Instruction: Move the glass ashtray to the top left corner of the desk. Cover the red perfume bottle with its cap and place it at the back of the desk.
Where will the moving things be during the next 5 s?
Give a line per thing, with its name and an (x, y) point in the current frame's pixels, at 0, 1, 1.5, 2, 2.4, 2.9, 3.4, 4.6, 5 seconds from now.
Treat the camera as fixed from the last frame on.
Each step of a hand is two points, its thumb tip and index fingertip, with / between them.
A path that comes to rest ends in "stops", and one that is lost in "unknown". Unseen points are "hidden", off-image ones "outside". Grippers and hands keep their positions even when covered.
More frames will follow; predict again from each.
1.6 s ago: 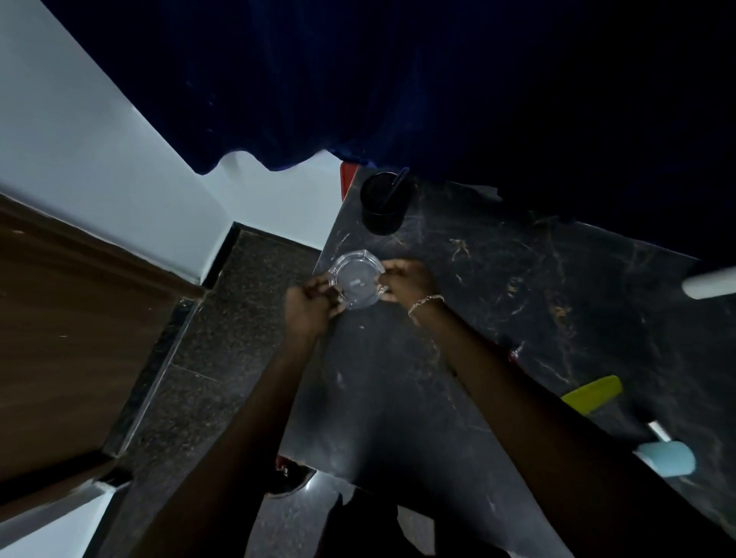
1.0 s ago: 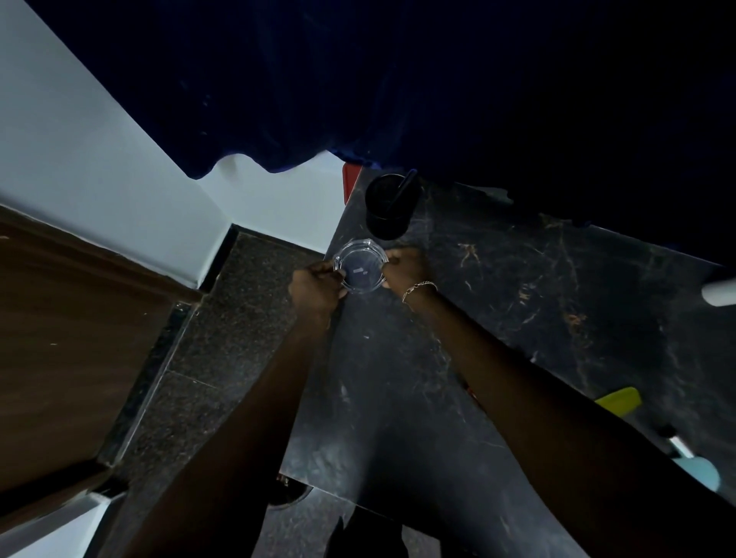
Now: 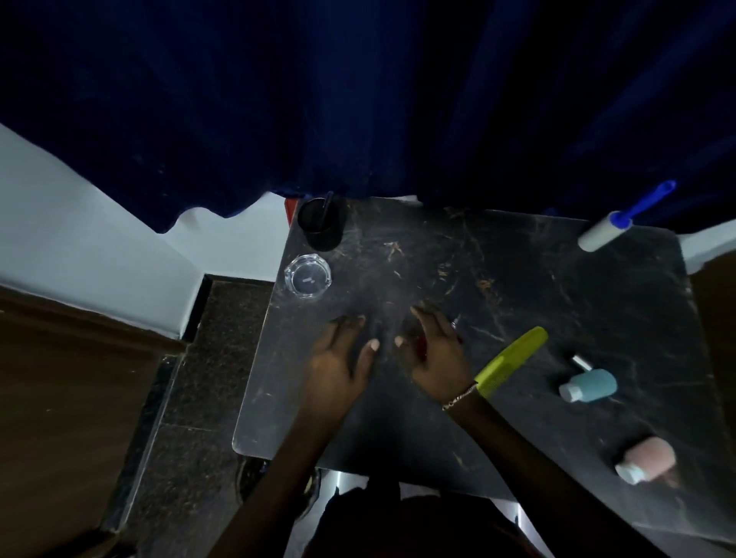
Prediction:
red perfume bottle: (421, 345) (421, 345) (421, 345) (430, 339) (443, 341) (459, 398) (442, 412) (432, 392) (436, 398)
silver perfume cap: (581, 362) hidden hidden (519, 335) (518, 333) (512, 328) (482, 336) (448, 330) (456, 334)
left hand: (371, 342)/(362, 317) (559, 393)/(543, 353) (526, 382)/(505, 349) (462, 363)/(423, 321) (474, 366)/(449, 327) (495, 406)/(473, 367) (424, 386)/(465, 384) (406, 369)/(433, 368) (415, 367)/(441, 369)
right hand: (400, 338)/(414, 308) (587, 361)/(592, 357) (583, 349)/(587, 355) (521, 333)/(517, 328) (518, 331)/(519, 325) (519, 330)/(508, 304) (493, 326)/(477, 303) (469, 308)/(454, 311) (482, 306)/(457, 305)

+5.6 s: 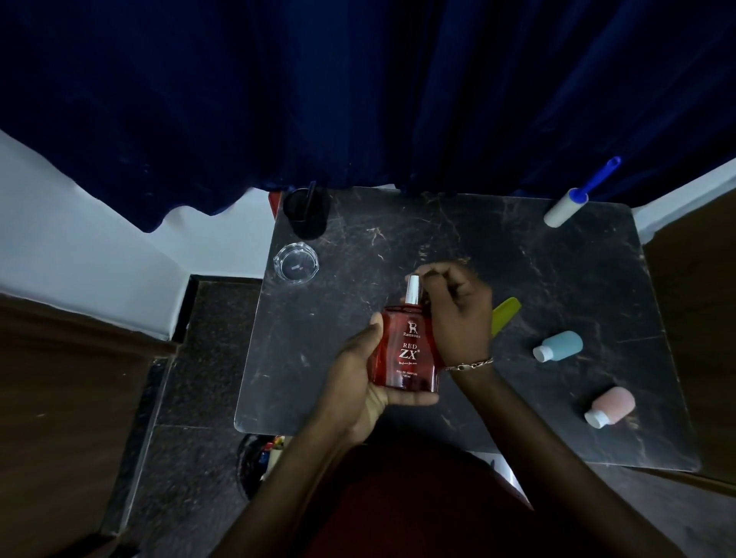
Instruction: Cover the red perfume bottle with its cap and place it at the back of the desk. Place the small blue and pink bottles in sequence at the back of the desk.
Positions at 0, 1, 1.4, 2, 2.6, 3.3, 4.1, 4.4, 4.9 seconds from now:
red perfume bottle: (407, 349) (370, 239) (359, 217) stops
silver perfume cap: (412, 289) (374, 209) (357, 195) stops
left hand: (383, 316)/(413, 327) (362, 237)/(364, 232) (357, 235)/(353, 214) (352, 238)/(347, 210) (353, 234)/(347, 204) (373, 293)/(361, 263) (555, 360)/(545, 324) (570, 341)/(556, 324) (556, 348)/(550, 338)
right hand: (429, 274)/(416, 273) (367, 242)/(376, 231) (360, 223)/(362, 208) (362, 218)/(364, 205) (362, 223)/(362, 208) (392, 283)/(415, 248) (582, 369)/(607, 352) (583, 352)/(585, 356) (573, 360)/(569, 348)

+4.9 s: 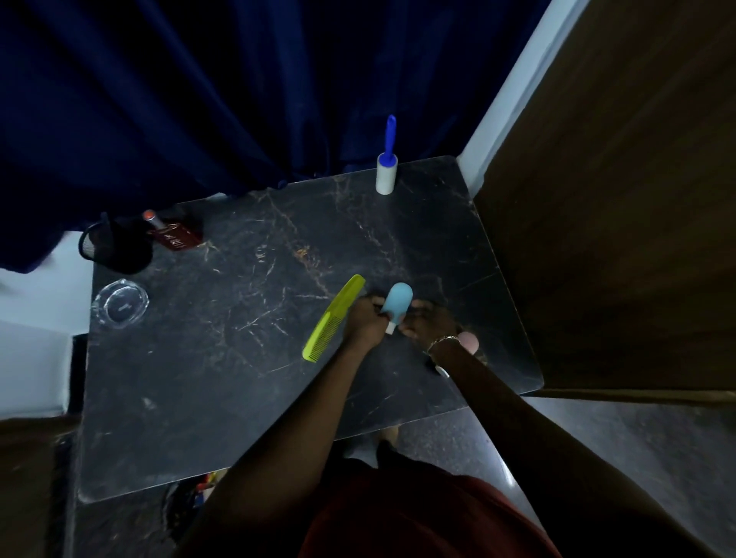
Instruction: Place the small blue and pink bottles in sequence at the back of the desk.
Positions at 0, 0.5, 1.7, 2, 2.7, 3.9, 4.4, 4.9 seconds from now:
small blue bottle: (397, 305) (292, 285) (178, 270) stops
small pink bottle: (463, 345) (463, 345) (463, 345) (463, 345) (463, 345) (460, 348) (379, 336) (243, 326)
left hand: (390, 316)/(387, 307) (284, 305)/(277, 293) (164, 296)/(166, 272) (166, 298)/(158, 274) (263, 352)/(247, 319) (457, 365)/(458, 339) (372, 351)/(366, 331) (237, 347)/(225, 336)
right hand: (410, 322)/(411, 311) (293, 307)/(296, 298) (184, 276)/(185, 263) (184, 279)/(184, 262) (285, 348)/(294, 306) (465, 367)/(470, 363) (402, 352)/(395, 343) (256, 338)/(259, 330)

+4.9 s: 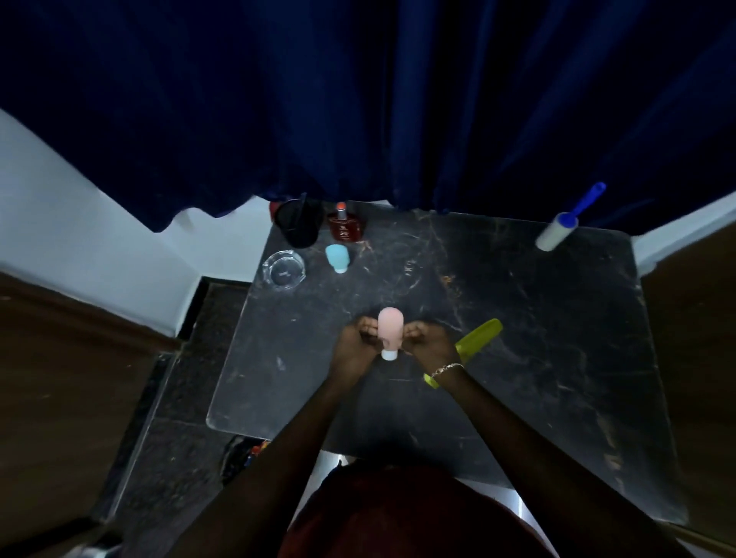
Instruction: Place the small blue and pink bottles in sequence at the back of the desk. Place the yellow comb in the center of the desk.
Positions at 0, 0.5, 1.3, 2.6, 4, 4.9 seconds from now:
small pink bottle: (390, 330) (328, 294) stops
yellow comb: (465, 351) (465, 351) (465, 351) (471, 342) (441, 355) (388, 282)
left hand: (385, 347)/(381, 334) (320, 305)/(316, 289) (317, 300)/(316, 288) (456, 368)/(446, 341) (413, 338)/(420, 320) (373, 315)/(366, 305)
right hand: (402, 346)/(405, 340) (344, 298)/(342, 296) (335, 296)/(338, 290) (463, 354)/(467, 349) (447, 350)/(446, 342) (391, 285)/(393, 278)

